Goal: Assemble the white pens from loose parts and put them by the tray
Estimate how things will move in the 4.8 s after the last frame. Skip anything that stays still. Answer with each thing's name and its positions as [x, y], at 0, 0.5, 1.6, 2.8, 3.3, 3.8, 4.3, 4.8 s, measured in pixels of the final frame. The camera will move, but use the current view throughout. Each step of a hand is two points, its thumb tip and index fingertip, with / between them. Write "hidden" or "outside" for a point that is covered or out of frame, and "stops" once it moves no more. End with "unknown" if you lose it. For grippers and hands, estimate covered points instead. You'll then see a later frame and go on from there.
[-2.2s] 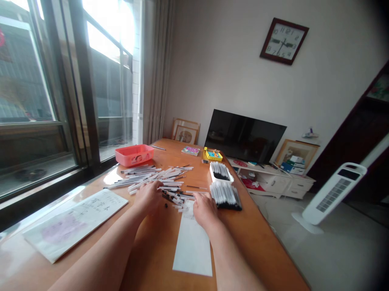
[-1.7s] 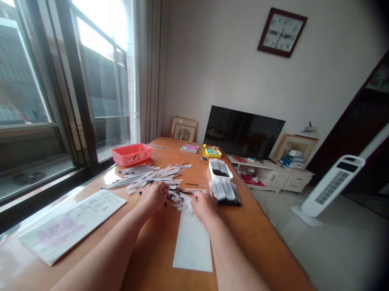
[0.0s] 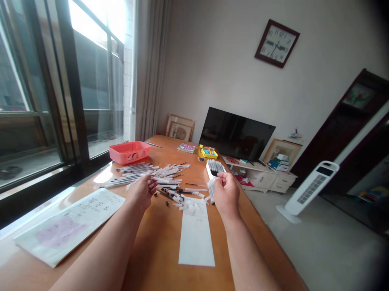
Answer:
white pen barrel: [152, 179] [153, 179] [156, 181] [172, 183] [172, 182] [168, 180] stops
thin ink refill: [195, 185] [195, 185] [190, 176] [185, 185] [186, 181] hidden hidden hidden
left hand: [153, 174]/[153, 175] [152, 173]/[153, 174] [153, 177]/[153, 177] [170, 181]/[168, 182] [168, 181]/[168, 181] [163, 180]/[164, 180] [160, 178]/[159, 178] [161, 179]/[160, 179]
right hand: [219, 180]/[218, 176] [204, 186]/[202, 186] [193, 179]/[193, 182] [185, 181]/[186, 180] [198, 172]/[198, 178] [193, 193]/[191, 194] [186, 199]/[179, 197] [185, 199]/[182, 199]

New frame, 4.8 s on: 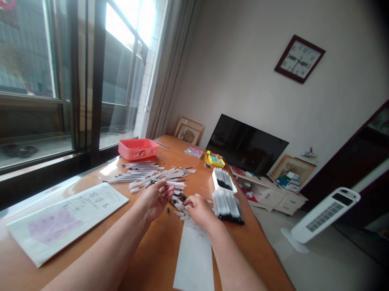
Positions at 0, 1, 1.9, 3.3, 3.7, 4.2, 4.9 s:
white pen barrel: [172, 184] [176, 186] [176, 186] [180, 187] stops
black pen tip: [184, 204] [187, 190] [186, 190] [191, 190] hidden hidden hidden
right hand: [188, 207]/[185, 206] [189, 191]/[190, 191] [188, 191]/[189, 190] [194, 185]/[191, 197] stops

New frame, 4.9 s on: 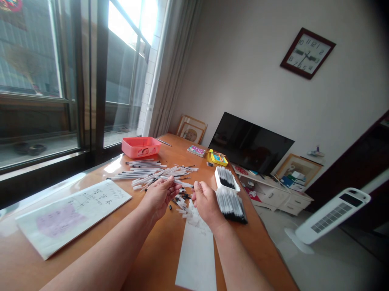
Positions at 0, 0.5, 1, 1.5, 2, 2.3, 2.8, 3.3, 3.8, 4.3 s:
white pen barrel: [184, 184] [186, 182] [186, 182] [188, 181] [193, 183] [199, 191] [184, 183] [181, 180] [175, 183] [177, 183]
translucent pen cap: hidden hidden hidden hidden hidden hidden [189, 199] [192, 197] [187, 193] [187, 190]
left hand: [174, 178]/[173, 181] [178, 178]/[177, 179] [177, 177]/[176, 180] [180, 177]/[177, 180] [186, 182]/[183, 181] [194, 198]/[193, 200] [187, 188]/[185, 190] [185, 185]/[181, 186] [181, 181]/[174, 182] [181, 180]/[173, 182]
right hand: [196, 183]/[194, 193] [199, 180]/[197, 192] [198, 181]/[197, 192] [200, 180]/[198, 192] [205, 181]/[205, 191] [208, 179]/[207, 189] [191, 200]/[196, 203] [195, 195]/[195, 199] [195, 189]/[198, 191] [192, 184]/[193, 190]

